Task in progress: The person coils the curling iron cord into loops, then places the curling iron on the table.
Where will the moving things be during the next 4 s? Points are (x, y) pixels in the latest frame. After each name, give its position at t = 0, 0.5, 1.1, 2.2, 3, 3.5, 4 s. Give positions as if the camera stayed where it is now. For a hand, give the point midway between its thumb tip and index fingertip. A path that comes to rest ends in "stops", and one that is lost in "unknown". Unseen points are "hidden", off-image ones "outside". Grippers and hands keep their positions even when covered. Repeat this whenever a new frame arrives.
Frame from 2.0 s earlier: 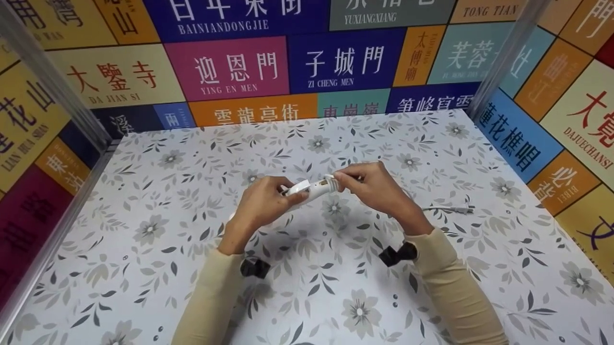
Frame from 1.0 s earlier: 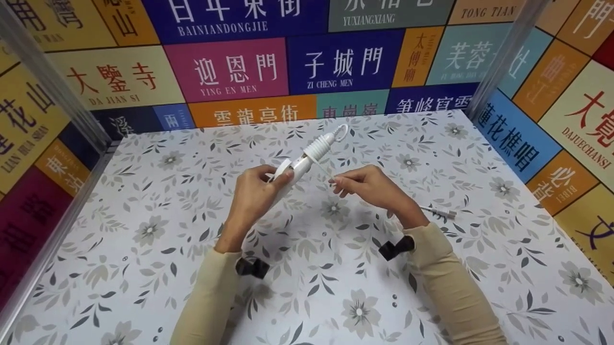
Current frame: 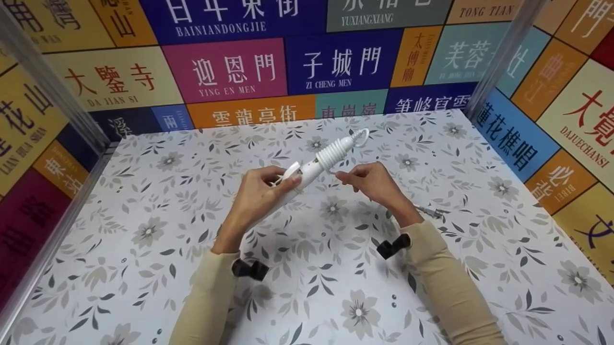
white curling iron with cord: (300, 177) (308, 199) (310, 214) (302, 200) (299, 182) (301, 179) (302, 187)
left hand: (305, 174) (314, 195) (317, 211) (308, 197) (301, 181) (302, 178) (307, 184)
right hand: (348, 175) (353, 173) (350, 178) (337, 180) (334, 185) (337, 186) (340, 183)

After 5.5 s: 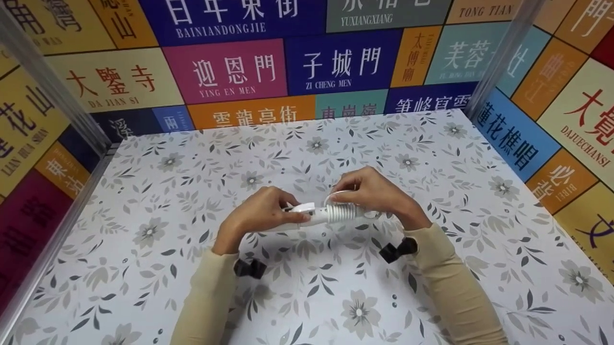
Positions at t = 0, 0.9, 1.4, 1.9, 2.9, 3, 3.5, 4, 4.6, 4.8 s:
white curling iron with cord: (307, 216) (300, 198) (298, 185) (295, 180) (294, 182) (297, 184) (305, 204) (310, 220) (308, 214) (306, 210)
left hand: (312, 214) (307, 192) (302, 181) (299, 175) (300, 175) (302, 178) (311, 199) (316, 218) (315, 213) (313, 207)
right hand: (336, 194) (330, 180) (327, 177) (327, 181) (334, 184) (335, 185) (344, 184) (340, 189) (335, 189) (333, 187)

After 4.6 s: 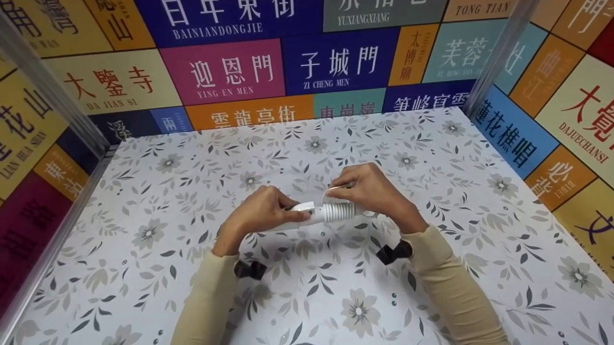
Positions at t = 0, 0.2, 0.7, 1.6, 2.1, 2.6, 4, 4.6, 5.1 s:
white curling iron with cord: (306, 214) (304, 210) (299, 199) (292, 186) (295, 189) (300, 195) (309, 215) (306, 203) (305, 205)
left hand: (313, 213) (311, 206) (304, 193) (296, 181) (301, 183) (307, 189) (316, 207) (312, 198) (313, 202)
right hand: (333, 188) (331, 187) (326, 184) (320, 194) (321, 200) (324, 195) (335, 205) (326, 189) (327, 188)

